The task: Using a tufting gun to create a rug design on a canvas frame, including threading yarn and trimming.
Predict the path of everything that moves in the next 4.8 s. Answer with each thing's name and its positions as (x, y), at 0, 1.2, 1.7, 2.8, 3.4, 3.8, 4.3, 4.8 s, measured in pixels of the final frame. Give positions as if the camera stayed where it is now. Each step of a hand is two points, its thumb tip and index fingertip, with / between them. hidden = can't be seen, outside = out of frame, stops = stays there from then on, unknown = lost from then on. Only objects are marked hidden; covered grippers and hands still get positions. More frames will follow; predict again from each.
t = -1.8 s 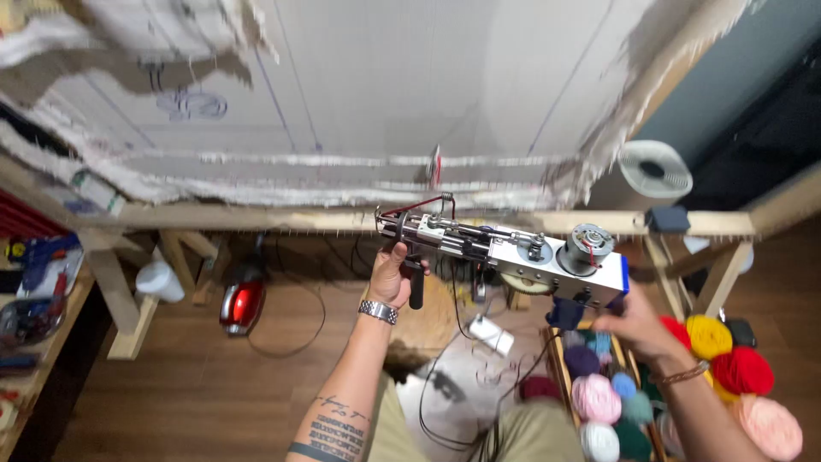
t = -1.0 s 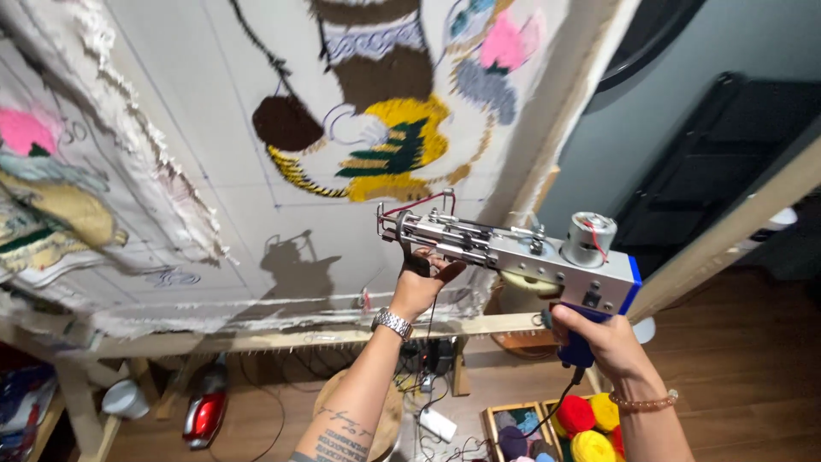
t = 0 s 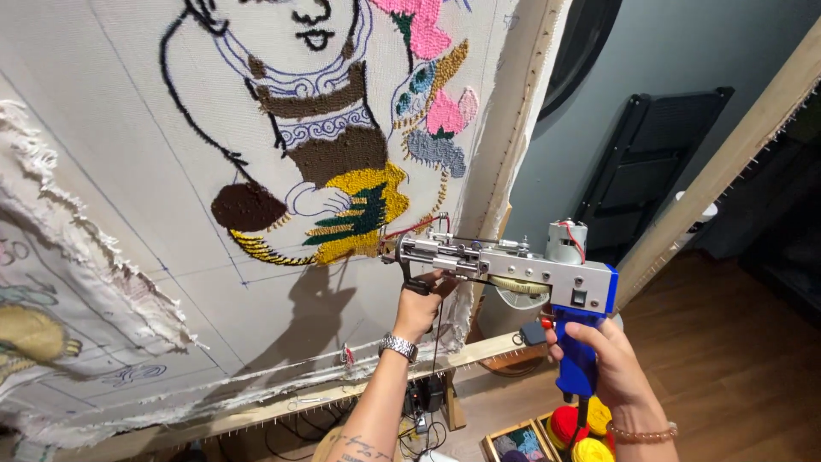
silver and blue tufting gun: (516, 267) (515, 303) (511, 291) (563, 209) (553, 190) (547, 187) (503, 179) (493, 181)
left hand: (444, 291)/(446, 273) (458, 295)/(454, 295) (451, 290)/(449, 292) (486, 191)/(484, 195) (481, 186)/(477, 190) (479, 184)/(474, 190) (469, 173)/(463, 168) (458, 173)/(451, 168)
right hand: (567, 326)/(559, 304) (531, 361)/(542, 346) (543, 357)/(537, 347) (557, 272)/(553, 264) (545, 254)/(544, 247) (541, 248)/(545, 240) (481, 232)/(488, 257) (475, 227)/(477, 250)

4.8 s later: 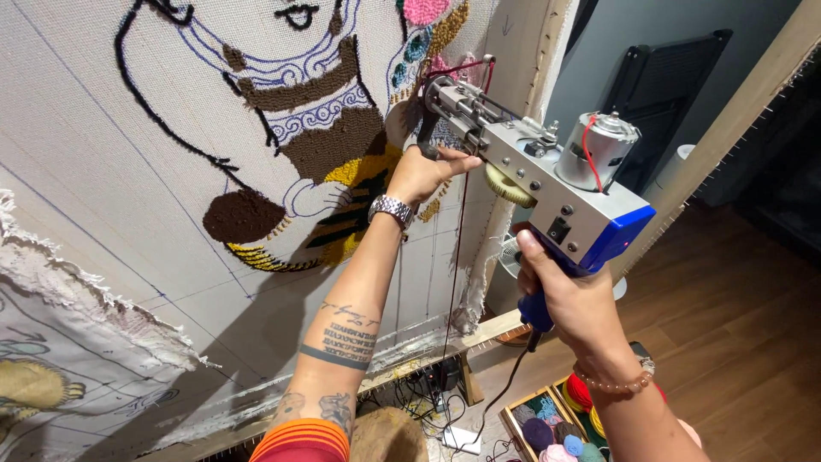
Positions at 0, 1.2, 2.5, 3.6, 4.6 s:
silver and blue tufting gun: (529, 172) (546, 149) (633, 174) (528, 171) (529, 140)
left hand: (480, 164)/(468, 157) (482, 145)/(473, 135) (524, 182)/(530, 184) (481, 165)/(476, 155) (473, 140)/(472, 132)
right hand: (523, 234)/(529, 260) (536, 214)/(538, 230) (635, 260)/(616, 238) (524, 238)/(529, 268) (520, 204)/(527, 225)

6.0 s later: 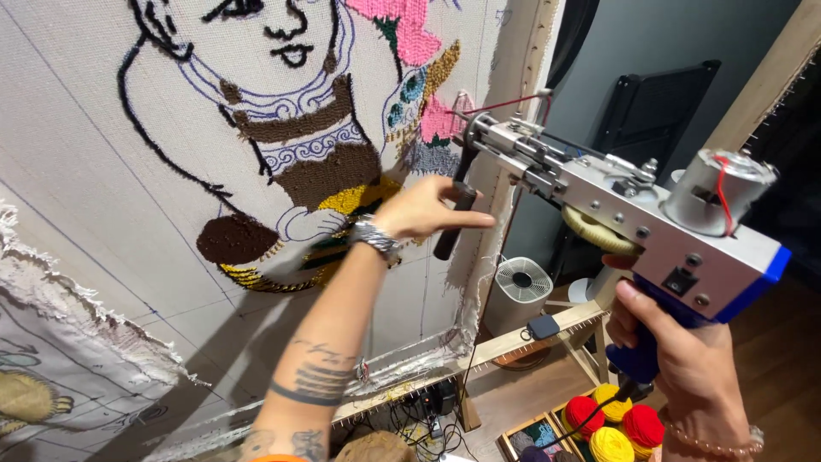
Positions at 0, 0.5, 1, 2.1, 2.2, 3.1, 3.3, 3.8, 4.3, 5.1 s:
silver and blue tufting gun: (616, 209) (640, 219) (641, 226) (594, 227) (588, 224) (566, 213) (562, 208) (541, 198) (497, 210) (483, 190)
left hand: (492, 221)/(473, 211) (431, 100)/(412, 105) (428, 88)/(410, 106) (500, 228)/(509, 221) (494, 228)/(500, 229) (469, 236)/(461, 240) (470, 226)/(462, 238) (464, 214)/(463, 218) (451, 209)/(442, 199) (408, 192)/(403, 187)
right hand: (621, 287)/(614, 263) (638, 288)/(632, 276) (642, 298)/(662, 288) (599, 298)/(606, 289) (593, 296)/(605, 289) (562, 280)/(568, 278) (560, 275)/(572, 282) (537, 265)/(549, 264) (483, 285)/(500, 273) (450, 252)/(448, 250)

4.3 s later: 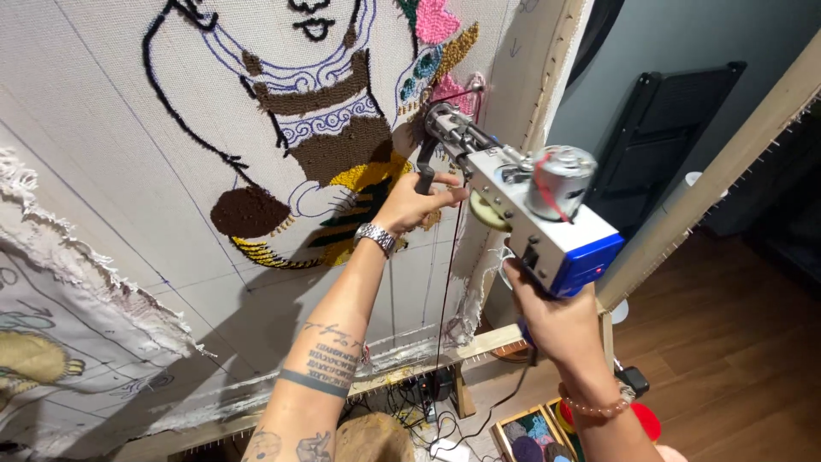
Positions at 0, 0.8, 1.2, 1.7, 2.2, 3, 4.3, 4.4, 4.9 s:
silver and blue tufting gun: (513, 199) (501, 178) (502, 174) (489, 192) (494, 177) (544, 187) (634, 218) (646, 218) (663, 220)
left hand: (467, 196)/(458, 186) (424, 177)/(419, 171) (420, 174)/(413, 169) (424, 171)/(420, 171) (421, 163)/(415, 161) (474, 192)/(488, 175) (494, 209)/(497, 170) (467, 156)/(460, 135) (442, 95)/(429, 101)
right hand: (496, 271)/(513, 261) (465, 238)/(463, 235) (467, 238)/(464, 232) (458, 247)/(462, 249) (460, 238)/(457, 241) (521, 257)/(529, 284) (622, 302)/(605, 279) (629, 303)/(633, 308) (655, 300)/(642, 281)

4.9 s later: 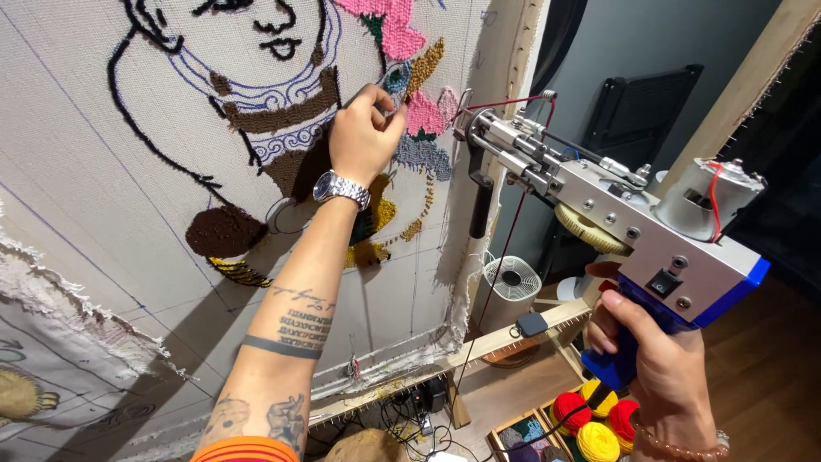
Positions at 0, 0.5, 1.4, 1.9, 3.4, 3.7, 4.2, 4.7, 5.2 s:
silver and blue tufting gun: (611, 216) (623, 219) (600, 229) (584, 198) (543, 174) (504, 165) (501, 164) (536, 164) (588, 182)
left hand: (403, 108)/(392, 114) (433, 156)/(427, 170) (503, 232)/(504, 234) (489, 216)/(488, 224) (481, 195)/(480, 189) (461, 176)/(460, 167) (458, 170)/(455, 156) (452, 187)/(471, 172) (487, 187)/(489, 197)
right hand: (609, 291)/(597, 275) (627, 302)/(625, 287) (618, 312)/(589, 284) (593, 282)/(572, 263) (545, 249)/(535, 233) (498, 228)/(499, 236) (492, 233)/(486, 228) (532, 239)/(524, 222) (586, 269)/(565, 241)

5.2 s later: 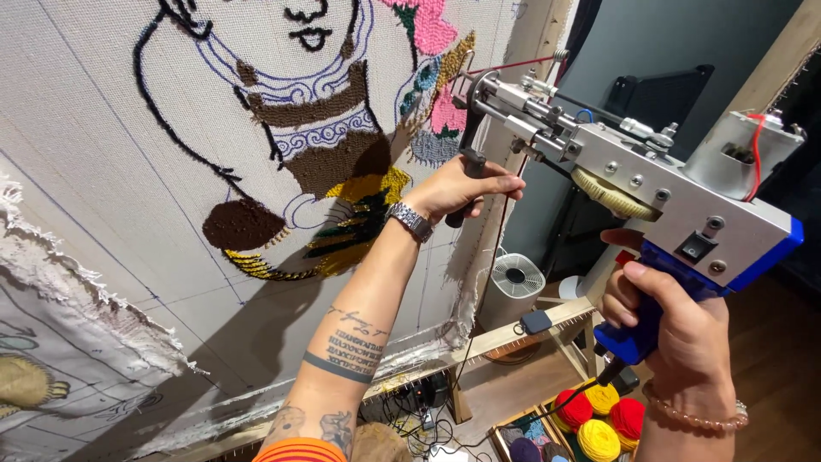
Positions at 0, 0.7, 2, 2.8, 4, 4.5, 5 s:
silver and blue tufting gun: (629, 177) (590, 185) (529, 157) (630, 196) (373, 257) (372, 258) (366, 271)
left hand: (519, 180)/(519, 191) (498, 211)/(495, 219) (479, 173)/(479, 158) (497, 199)/(512, 193) (300, 278)/(308, 284) (299, 284)/(308, 289) (291, 298)/(311, 307)
right hand: (627, 265)/(601, 237) (598, 266)/(582, 251) (526, 231)/(522, 225) (640, 283)/(606, 256) (432, 106)/(433, 105) (460, 119)/(460, 124) (411, 139)/(425, 94)

